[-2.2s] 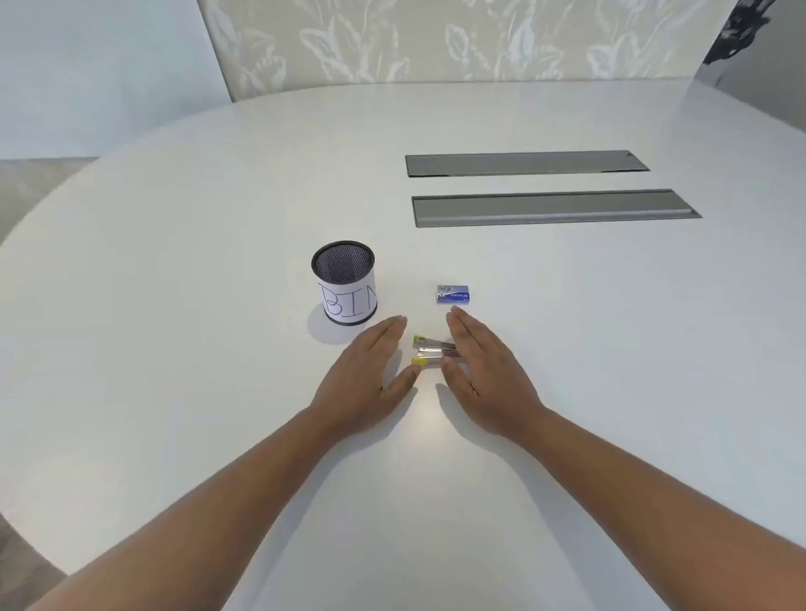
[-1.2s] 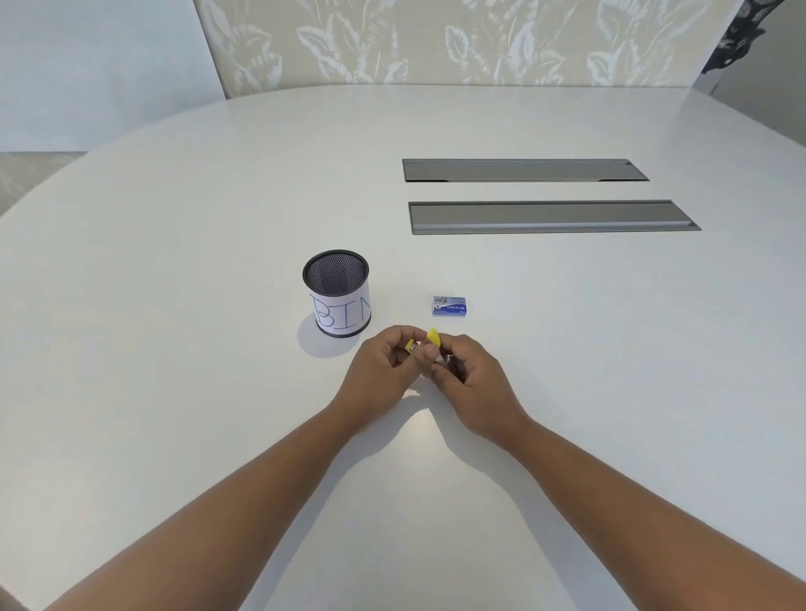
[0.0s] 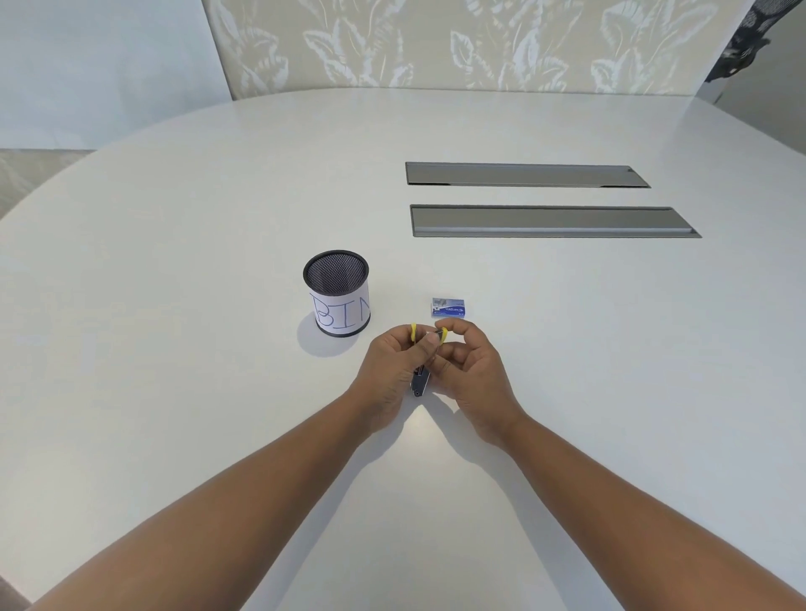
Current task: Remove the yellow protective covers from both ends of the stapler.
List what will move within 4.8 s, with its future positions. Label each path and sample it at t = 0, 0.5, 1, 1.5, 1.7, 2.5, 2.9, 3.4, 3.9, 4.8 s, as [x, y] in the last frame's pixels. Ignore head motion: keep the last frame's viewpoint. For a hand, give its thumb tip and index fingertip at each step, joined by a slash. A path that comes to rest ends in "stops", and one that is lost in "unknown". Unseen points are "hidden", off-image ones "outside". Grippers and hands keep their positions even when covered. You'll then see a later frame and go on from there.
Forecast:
metal stapler with yellow ends: [424, 359] [435, 361] [433, 359] [432, 364] [433, 365] [437, 362] [441, 356] [464, 364] stops
left hand: [437, 339]/[441, 339] [426, 341]/[436, 335] [406, 342]/[424, 336] [406, 373]/[415, 341] [407, 372]/[415, 345] [407, 365]/[414, 348] [398, 345]/[408, 341] [409, 355]/[405, 363] stops
right hand: [429, 353]/[435, 328] [445, 343]/[440, 337] [425, 363]/[431, 333] [420, 372]/[420, 350] [420, 370]/[418, 355] [426, 371]/[422, 352] [420, 345]/[423, 345] [453, 318]/[439, 354] stops

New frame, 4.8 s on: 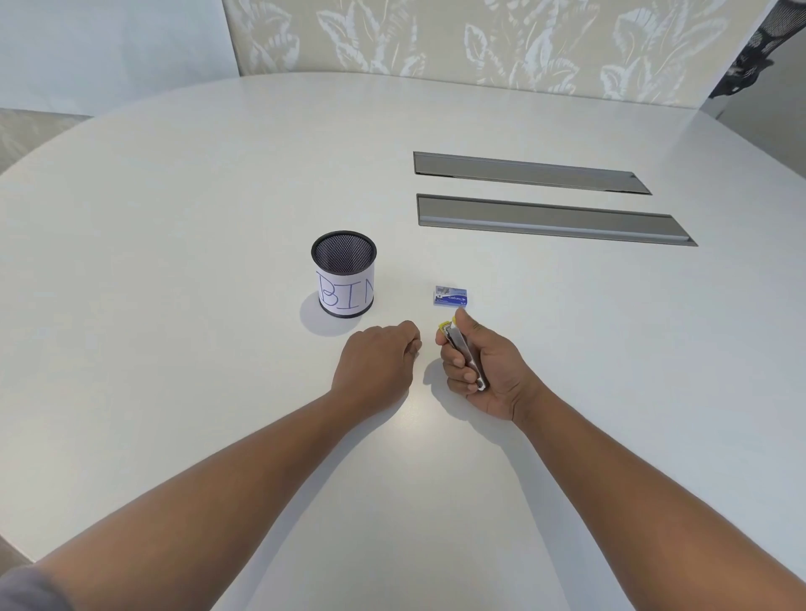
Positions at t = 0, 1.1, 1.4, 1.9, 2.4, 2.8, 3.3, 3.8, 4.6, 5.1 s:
metal stapler with yellow ends: [465, 354] [442, 356] [442, 357] [443, 356] [446, 356] [444, 358] [434, 356] stops
left hand: [409, 341]/[406, 349] [406, 343]/[407, 349] [406, 342]/[407, 349] [409, 340]/[409, 348] [414, 349]/[429, 355] [422, 350]/[426, 360] [418, 323]/[423, 336] [440, 330]/[425, 338] [439, 326]/[434, 320] [447, 328]/[445, 335]
right hand: [456, 309]/[440, 342] [423, 353]/[436, 343] [421, 353]/[438, 354] [423, 351]/[437, 345] [425, 352]/[441, 329] [427, 353]/[435, 333] [438, 345]/[447, 330] [424, 368]/[424, 341] [435, 348]/[439, 322] [436, 346]/[442, 323]

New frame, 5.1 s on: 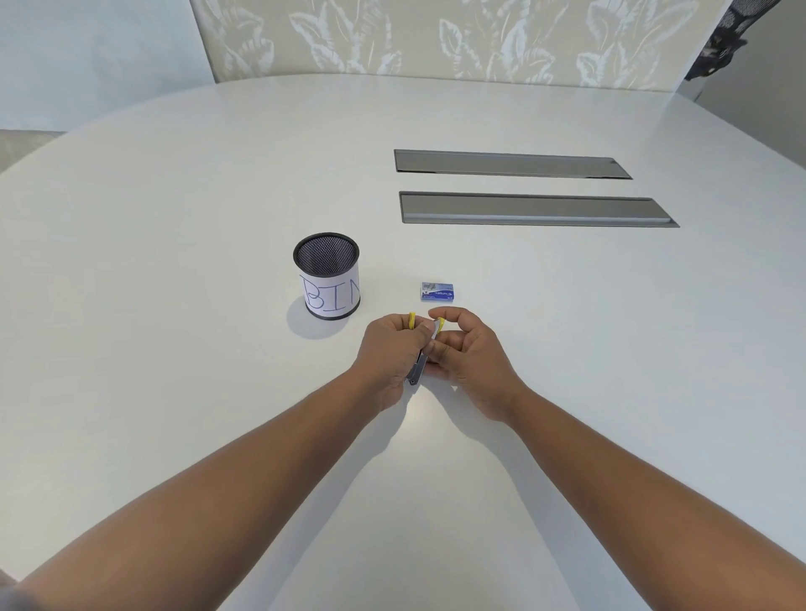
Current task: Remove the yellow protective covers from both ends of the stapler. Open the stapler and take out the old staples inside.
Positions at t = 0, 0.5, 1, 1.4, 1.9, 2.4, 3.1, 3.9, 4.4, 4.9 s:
metal stapler with yellow ends: [422, 350] [422, 348] [413, 363] [426, 369] [422, 375] stops
left hand: [434, 323]/[433, 331] [416, 317]/[428, 327] [402, 308]/[413, 308] [400, 313]/[404, 307] [394, 323]/[410, 320] [395, 329]/[406, 336] [403, 332]/[416, 323] [405, 335]/[415, 328] [405, 335]/[419, 318] [400, 340]/[416, 325]
right hand: [424, 342]/[429, 319] [427, 342]/[434, 326] [434, 371]/[442, 352] [428, 386]/[424, 352] [423, 385]/[423, 347] [424, 384]/[424, 362] [409, 376]/[415, 336] [412, 374]/[425, 354] [424, 373]/[422, 363] [429, 367]/[425, 359]

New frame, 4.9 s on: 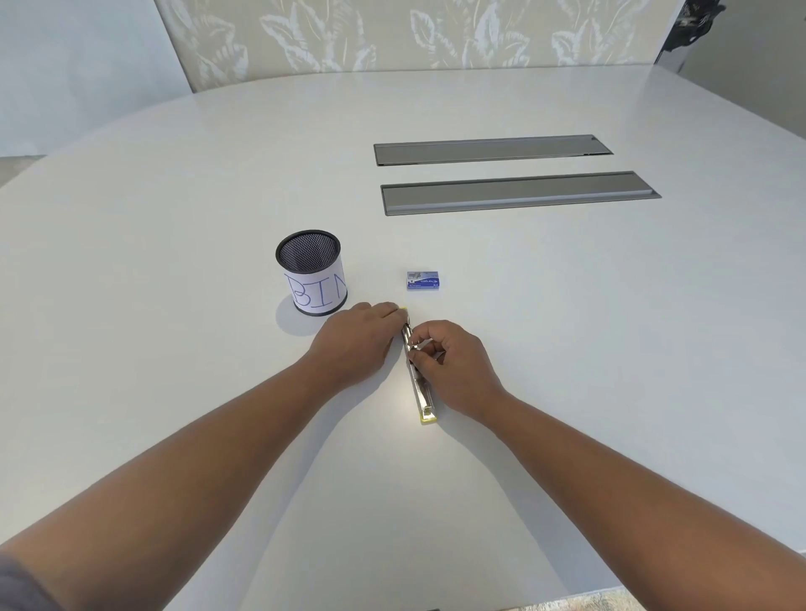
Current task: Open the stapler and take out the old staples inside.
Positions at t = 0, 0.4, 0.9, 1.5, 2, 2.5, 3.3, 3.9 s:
left hand: [387, 330]/[402, 313] [380, 334]/[402, 317] [395, 338]/[408, 332] [410, 338]/[405, 330] [407, 339]/[405, 329] [403, 330]/[408, 323] [406, 338]/[408, 328] [406, 338]/[406, 328]

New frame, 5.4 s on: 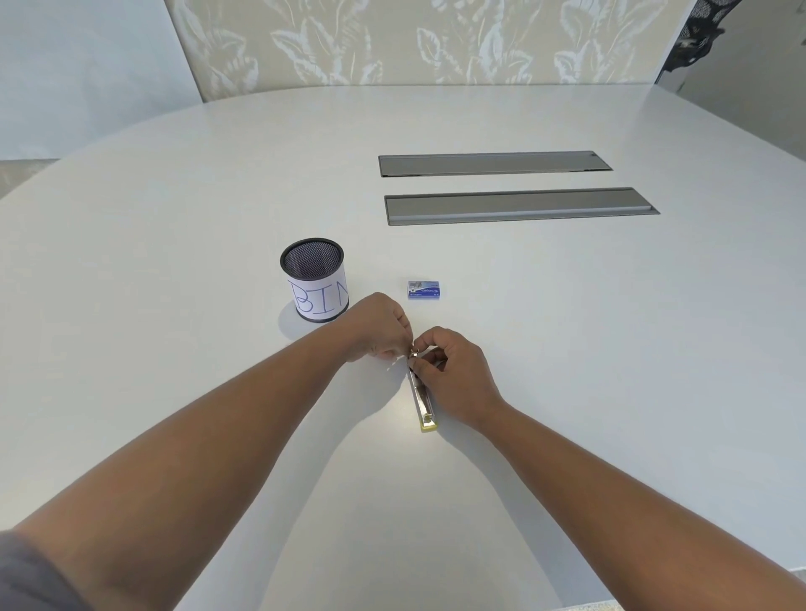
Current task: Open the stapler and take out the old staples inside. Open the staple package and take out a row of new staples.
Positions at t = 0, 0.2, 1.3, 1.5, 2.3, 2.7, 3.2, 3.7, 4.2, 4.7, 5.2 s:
short strip of old staples: hidden hidden hidden hidden [406, 320] [366, 263] hidden hidden hidden hidden hidden
left hand: [395, 353]/[400, 349] [402, 356]/[405, 347] [396, 326]/[401, 325] [394, 325]/[399, 322] [403, 312]/[401, 310] [386, 319]/[388, 324] [382, 324]/[387, 332] [392, 307]/[398, 309] [420, 293]/[414, 270] [425, 301]/[419, 286] [419, 302]/[414, 287]
right hand: [418, 363]/[417, 357] [418, 363]/[417, 357] [408, 341]/[400, 328] [407, 336]/[413, 354] [400, 329]/[402, 318] [374, 274]/[369, 270] [326, 251]/[303, 253] [438, 288]/[427, 282] [447, 301]/[444, 284] [441, 298]/[436, 282] [430, 299]/[429, 285]

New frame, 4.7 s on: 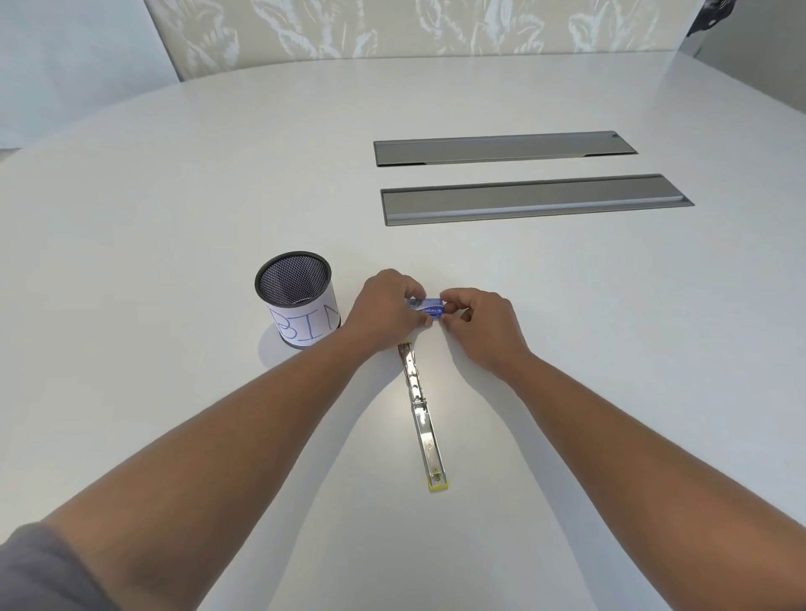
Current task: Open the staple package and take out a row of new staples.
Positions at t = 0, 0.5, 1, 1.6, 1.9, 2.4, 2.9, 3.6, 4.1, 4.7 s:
right hand: [447, 316]/[441, 297] [435, 318]/[433, 300] [444, 314]/[438, 298] [442, 306]/[442, 298] [448, 308]/[448, 315] [441, 307]/[450, 314] [435, 310]/[447, 311] [432, 308]/[443, 312] [447, 309]/[452, 314] [444, 310]/[450, 313]

